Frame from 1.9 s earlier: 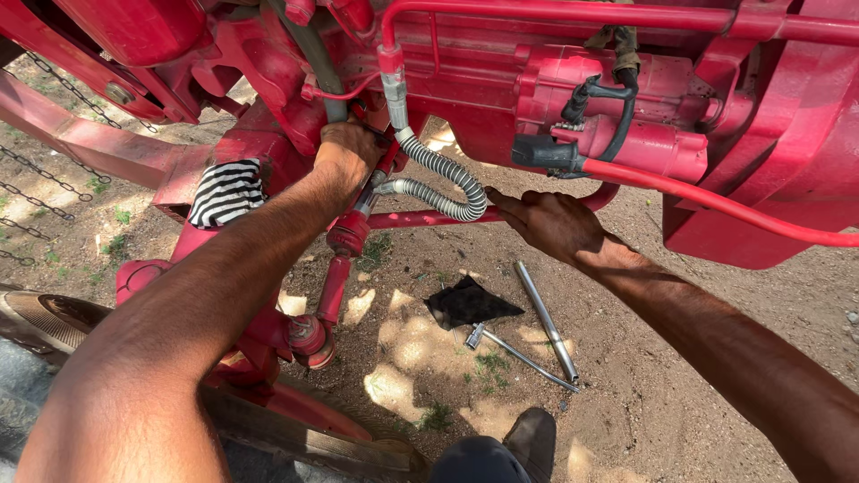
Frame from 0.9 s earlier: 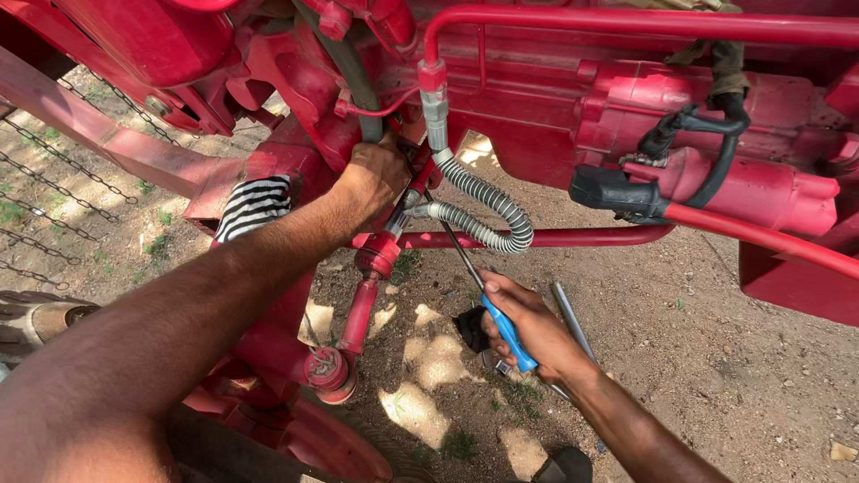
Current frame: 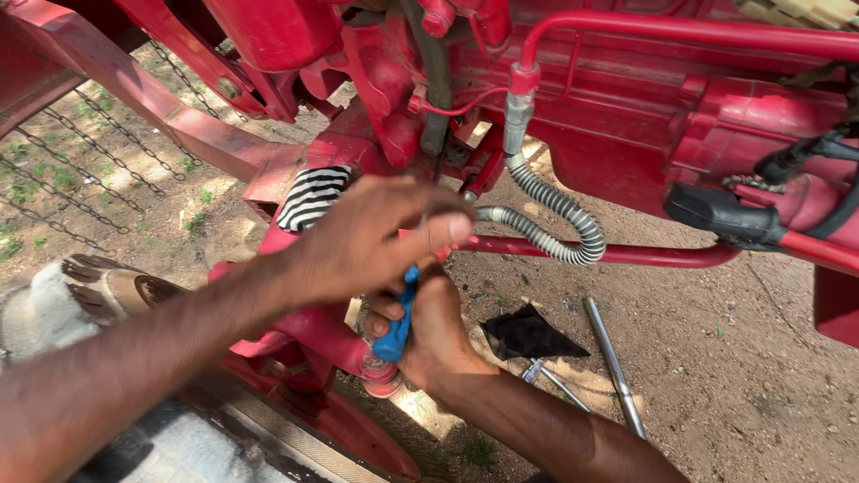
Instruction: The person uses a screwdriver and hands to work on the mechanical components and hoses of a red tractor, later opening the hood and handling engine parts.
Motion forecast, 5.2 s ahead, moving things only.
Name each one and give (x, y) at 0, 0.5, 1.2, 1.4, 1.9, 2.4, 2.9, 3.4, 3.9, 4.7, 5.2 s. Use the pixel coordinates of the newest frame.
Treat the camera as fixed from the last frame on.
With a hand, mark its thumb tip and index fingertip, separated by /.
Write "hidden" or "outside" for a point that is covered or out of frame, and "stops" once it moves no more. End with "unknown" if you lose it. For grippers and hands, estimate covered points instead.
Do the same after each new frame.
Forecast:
blue-handled screwdriver: (411, 272) (399, 224) (431, 259) (400, 244) (372, 231) (386, 211) (481, 261) (483, 263) (432, 238) (425, 247) (466, 249)
left hand: (459, 234)/(461, 215) (441, 358)/(432, 327) (482, 442)/(501, 399) (381, 401)/(454, 358) (350, 366)/(412, 340) (375, 336)/(426, 283) (566, 414)/(575, 399) (574, 419)/(591, 405) (477, 381)/(494, 354) (449, 374)/(498, 353) (535, 403)/(586, 351)
right hand: (411, 242)/(396, 263) (343, 280)/(328, 293) (395, 276)/(387, 264) (383, 278)/(379, 259) (364, 275)/(358, 240) (394, 240)/(366, 230) (481, 282)/(469, 268) (487, 285)/(471, 290) (460, 285)/(435, 259) (417, 290)/(415, 254) (533, 285)/(497, 260)

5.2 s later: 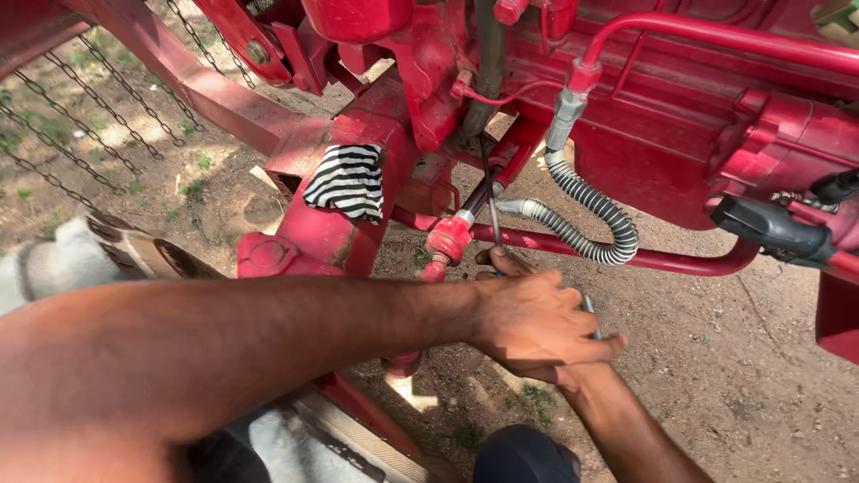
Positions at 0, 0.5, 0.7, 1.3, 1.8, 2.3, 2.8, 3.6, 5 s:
blue-handled screwdriver: (497, 235) (499, 238) (500, 229) (417, 229) (387, 225) (474, 252) (511, 297) (531, 266) (527, 254)
left hand: (564, 391)/(618, 342) (593, 390)/(627, 341) (590, 367)/(619, 318) (456, 208)/(437, 182) (431, 195)/(404, 176) (469, 184)/(455, 165) (490, 151)/(479, 150) (481, 168)/(486, 153) (490, 169)/(486, 163)
right hand: (562, 275)/(524, 249) (534, 266)/(500, 257) (547, 252)/(514, 246) (413, 206)/(394, 218) (377, 212)/(359, 224) (460, 274)/(455, 284) (505, 342)/(502, 320) (528, 302)/(537, 262) (529, 301)/(532, 266)

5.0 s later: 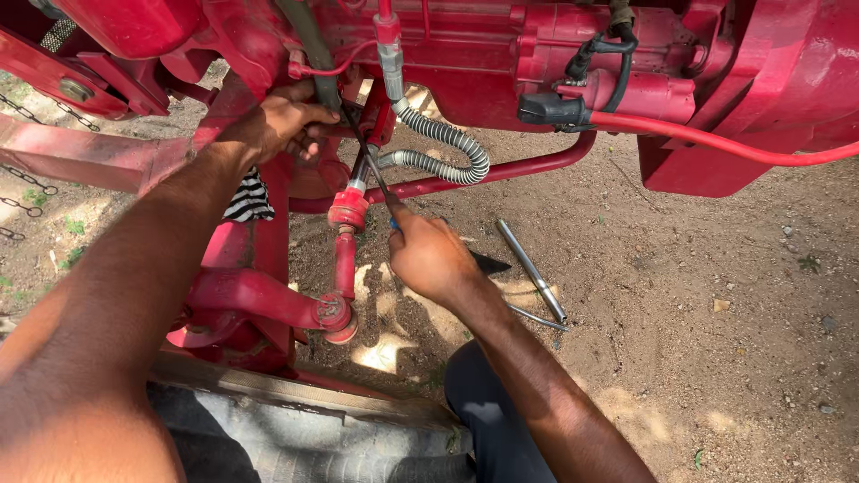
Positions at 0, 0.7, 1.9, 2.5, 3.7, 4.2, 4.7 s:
blue-handled screwdriver: (385, 193) (362, 182) (324, 128) (370, 214) (365, 240) (361, 228) (343, 231)
left hand: (334, 118)/(330, 112) (328, 111)/(321, 110) (320, 86)/(317, 101) (327, 89)/(308, 84) (330, 107)/(314, 123) (325, 109)/(316, 118) (331, 106)/(310, 129)
right hand: (398, 237)/(396, 204) (379, 246)/(374, 199) (310, 96)/(316, 105) (367, 234)/(365, 209) (377, 260)/(369, 264) (368, 243)/(361, 226) (355, 241)/(335, 242)

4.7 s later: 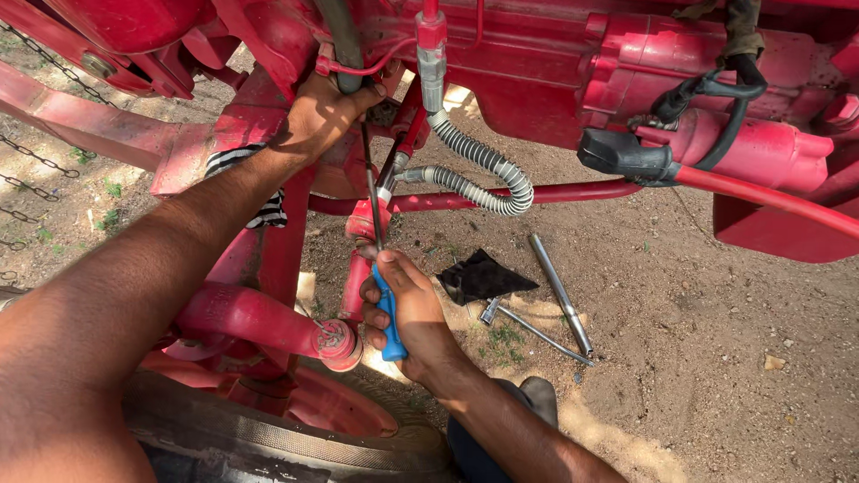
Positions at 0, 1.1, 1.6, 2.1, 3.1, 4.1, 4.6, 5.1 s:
blue-handled screwdriver: (377, 241) (405, 229) (405, 220) (362, 231) (456, 216) (439, 239) (398, 245) (399, 253)
left hand: (382, 95)/(356, 118) (375, 93)/(359, 104) (371, 81)/(351, 99) (375, 90)/(366, 97) (366, 77)/(348, 93) (368, 91)/(345, 113) (359, 82)/(350, 105) (367, 93)/(351, 108)
right hand: (389, 255)/(366, 251) (391, 257)/(387, 259) (397, 264)/(395, 261) (335, 271)/(338, 265) (453, 246)/(455, 248) (445, 277)/(457, 252) (401, 277)/(407, 247) (403, 295)/(411, 261)

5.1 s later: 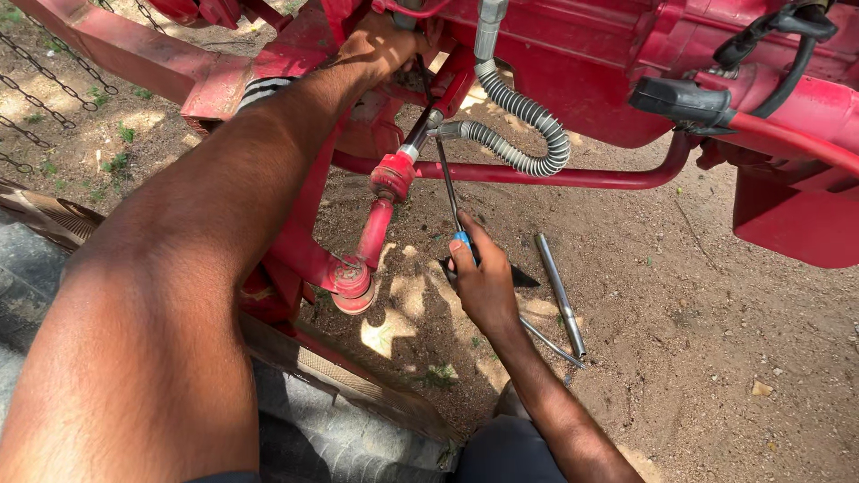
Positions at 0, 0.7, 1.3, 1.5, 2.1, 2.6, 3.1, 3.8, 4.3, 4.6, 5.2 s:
blue-handled screwdriver: (452, 204) (505, 155) (522, 134) (525, 138) (518, 168) (454, 171) (433, 125) (432, 166) (370, 104) (390, 114) (489, 140)
left hand: (430, 49)/(411, 64) (433, 49)/(418, 59) (418, 29)/(405, 37) (417, 30)/(404, 37) (453, 37)/(424, 70) (432, 49)/(403, 42) (453, 97)/(448, 121) (445, 132)/(440, 158) (415, 84)/(402, 100) (427, 81)/(426, 102) (478, 107)/(469, 150)
right hand: (455, 242)/(460, 214) (525, 198)/(528, 189) (545, 170)/(539, 153) (551, 168)/(542, 150) (534, 206)/(531, 182) (460, 186)/(447, 202) (450, 86)/(434, 108) (436, 163)/(422, 192) (375, 67)/(358, 94) (395, 74)/(379, 101) (504, 145)/(486, 163)

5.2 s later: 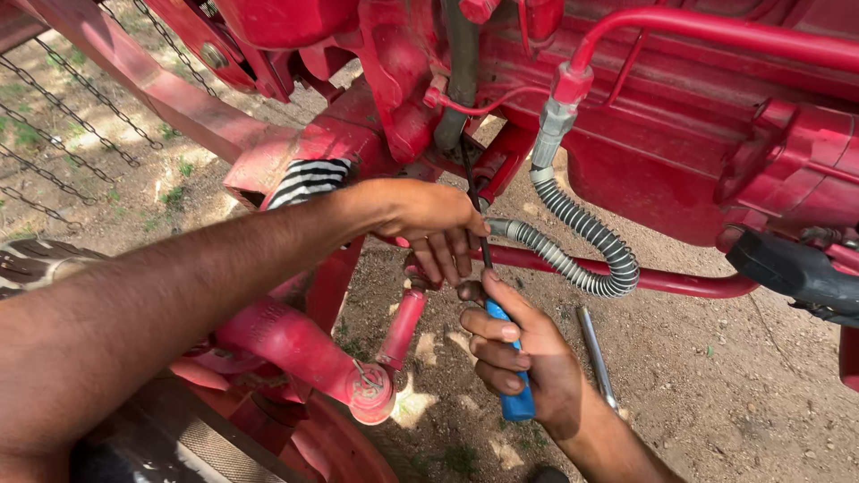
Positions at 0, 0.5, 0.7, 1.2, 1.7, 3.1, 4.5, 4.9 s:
blue-handled screwdriver: (487, 262) (488, 281) (474, 286) (492, 290) (488, 300) (503, 276) (483, 180) (537, 290)
left hand: (483, 225)/(475, 262) (489, 265)/(483, 281) (479, 263)/(469, 287) (459, 264)/(450, 280) (437, 191)/(448, 158) (491, 271)/(508, 253) (487, 199)/(500, 161) (536, 312)/(554, 283)
right hand: (495, 274)/(473, 293) (491, 299)/(483, 312) (483, 296)/(460, 312) (502, 332)/(495, 316) (499, 326)/(479, 321) (529, 323)/(491, 323) (494, 200)/(510, 174) (547, 346)/(555, 305)

